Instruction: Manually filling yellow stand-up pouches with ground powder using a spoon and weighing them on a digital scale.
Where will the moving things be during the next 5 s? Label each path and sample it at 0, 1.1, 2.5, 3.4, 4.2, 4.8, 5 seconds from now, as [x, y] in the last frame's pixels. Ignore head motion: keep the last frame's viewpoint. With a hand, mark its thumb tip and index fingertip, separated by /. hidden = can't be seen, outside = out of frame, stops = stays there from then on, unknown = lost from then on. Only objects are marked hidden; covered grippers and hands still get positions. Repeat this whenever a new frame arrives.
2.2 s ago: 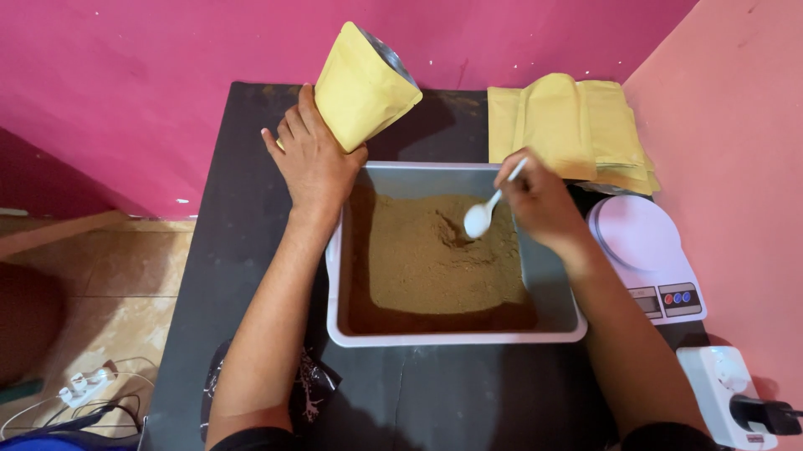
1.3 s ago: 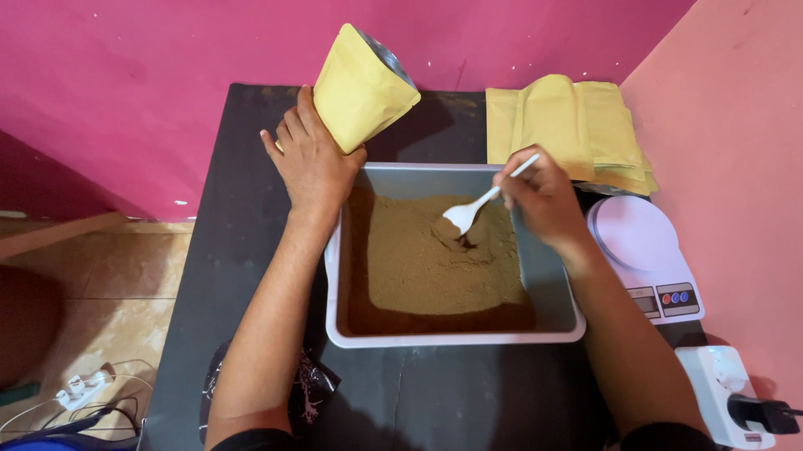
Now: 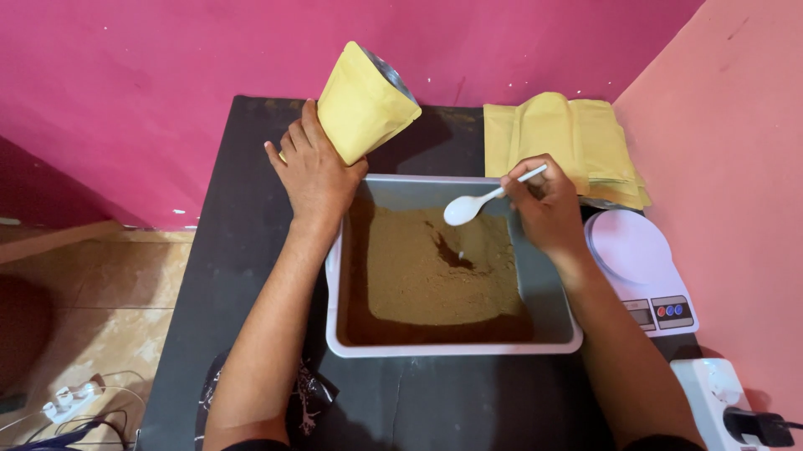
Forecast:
white plastic spoon: [486, 198] [483, 253] [479, 243] [481, 221] [486, 212] [478, 212] [490, 211]
right hand: [504, 180]/[509, 174] [492, 225]/[482, 216] [491, 226]/[478, 219] [499, 199]/[492, 195] [512, 196]/[503, 188] [498, 204]/[487, 196] [507, 201]/[494, 196]

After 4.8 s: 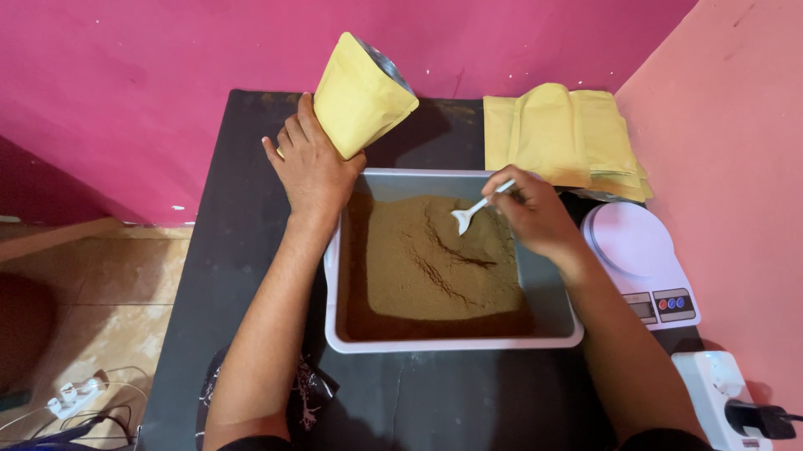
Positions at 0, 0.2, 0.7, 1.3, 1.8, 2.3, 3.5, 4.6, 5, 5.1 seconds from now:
white plastic spoon: [478, 207] [490, 206] [494, 207] [484, 225] [479, 219] [482, 221] [479, 205] [473, 215] [475, 203] [480, 194]
right hand: [499, 198]/[488, 190] [508, 195]/[495, 190] [511, 191]/[500, 186] [503, 200]/[490, 197] [506, 199]/[492, 193] [501, 202]/[489, 198] [503, 196]/[491, 189] [499, 195]/[489, 191] [504, 190]/[494, 183] [510, 183]/[501, 177]

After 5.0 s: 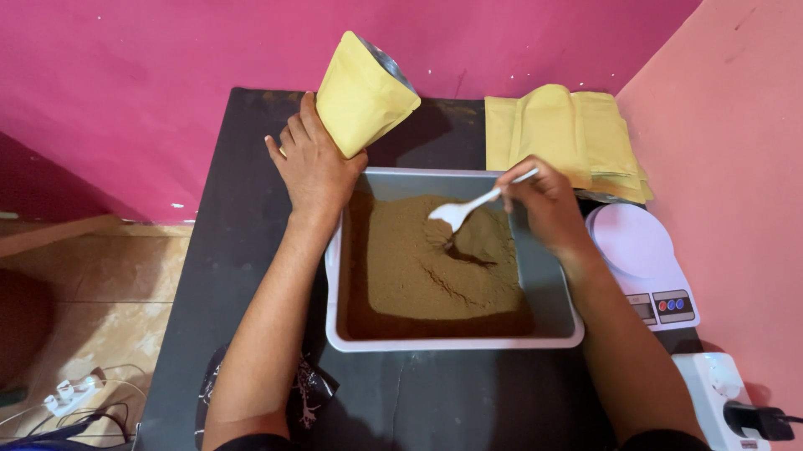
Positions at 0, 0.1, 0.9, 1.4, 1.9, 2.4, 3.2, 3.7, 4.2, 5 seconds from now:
white plastic spoon: [477, 202] [482, 193] [492, 202] [479, 201] [464, 207] [482, 232] [452, 205] [478, 222] [475, 199] [474, 215]
right hand: [506, 189]/[496, 182] [512, 182]/[503, 176] [509, 194]/[498, 191] [503, 185]/[498, 178] [499, 197]/[495, 196] [496, 214]/[487, 214] [483, 204]/[470, 203] [496, 205]/[484, 204] [505, 186]/[496, 178] [505, 191]/[499, 185]

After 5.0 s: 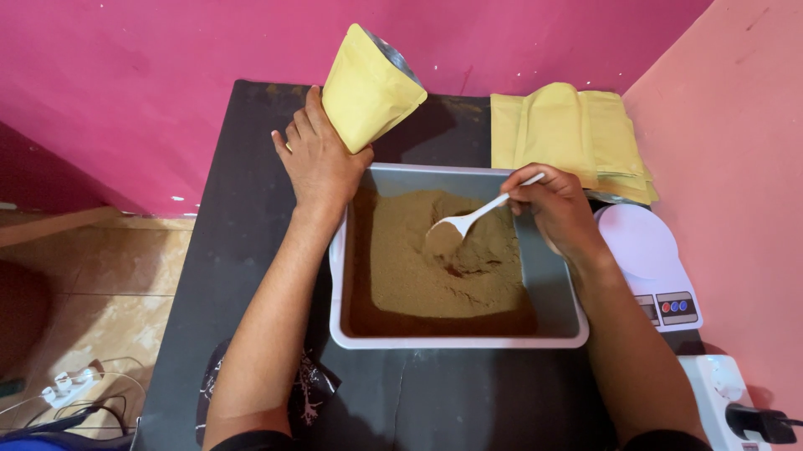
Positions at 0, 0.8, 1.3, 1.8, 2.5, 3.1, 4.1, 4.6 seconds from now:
white plastic spoon: [478, 213] [484, 206] [483, 206] [462, 198] [480, 180] [488, 247] [457, 185] [457, 203]
right hand: [511, 189]/[505, 183] [508, 192]/[496, 194] [512, 185]/[505, 177] [499, 195]/[489, 188] [512, 178]/[501, 174] [496, 213]/[487, 217] [489, 194]/[477, 186] [488, 197]/[481, 202]

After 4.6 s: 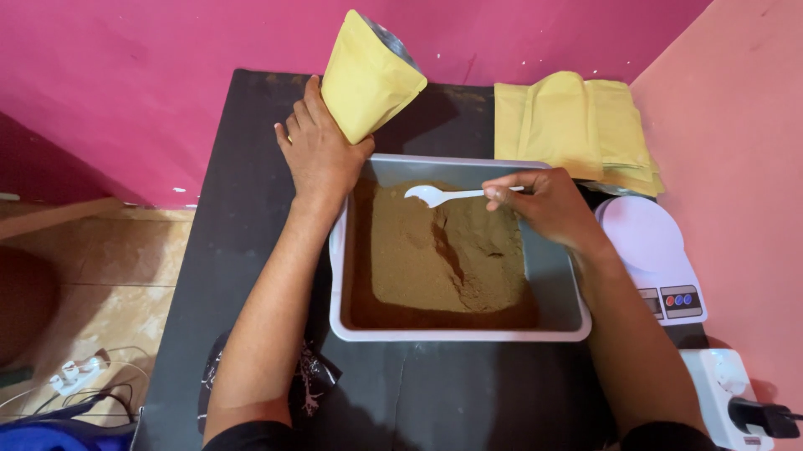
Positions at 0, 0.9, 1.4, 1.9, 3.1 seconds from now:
white plastic spoon: [458, 194] [450, 240] [458, 192] [452, 257] [446, 272]
right hand: [490, 188]/[483, 194] [478, 226]/[472, 223] [487, 194]/[483, 194] [476, 238]/[472, 240] [475, 263]/[469, 252]

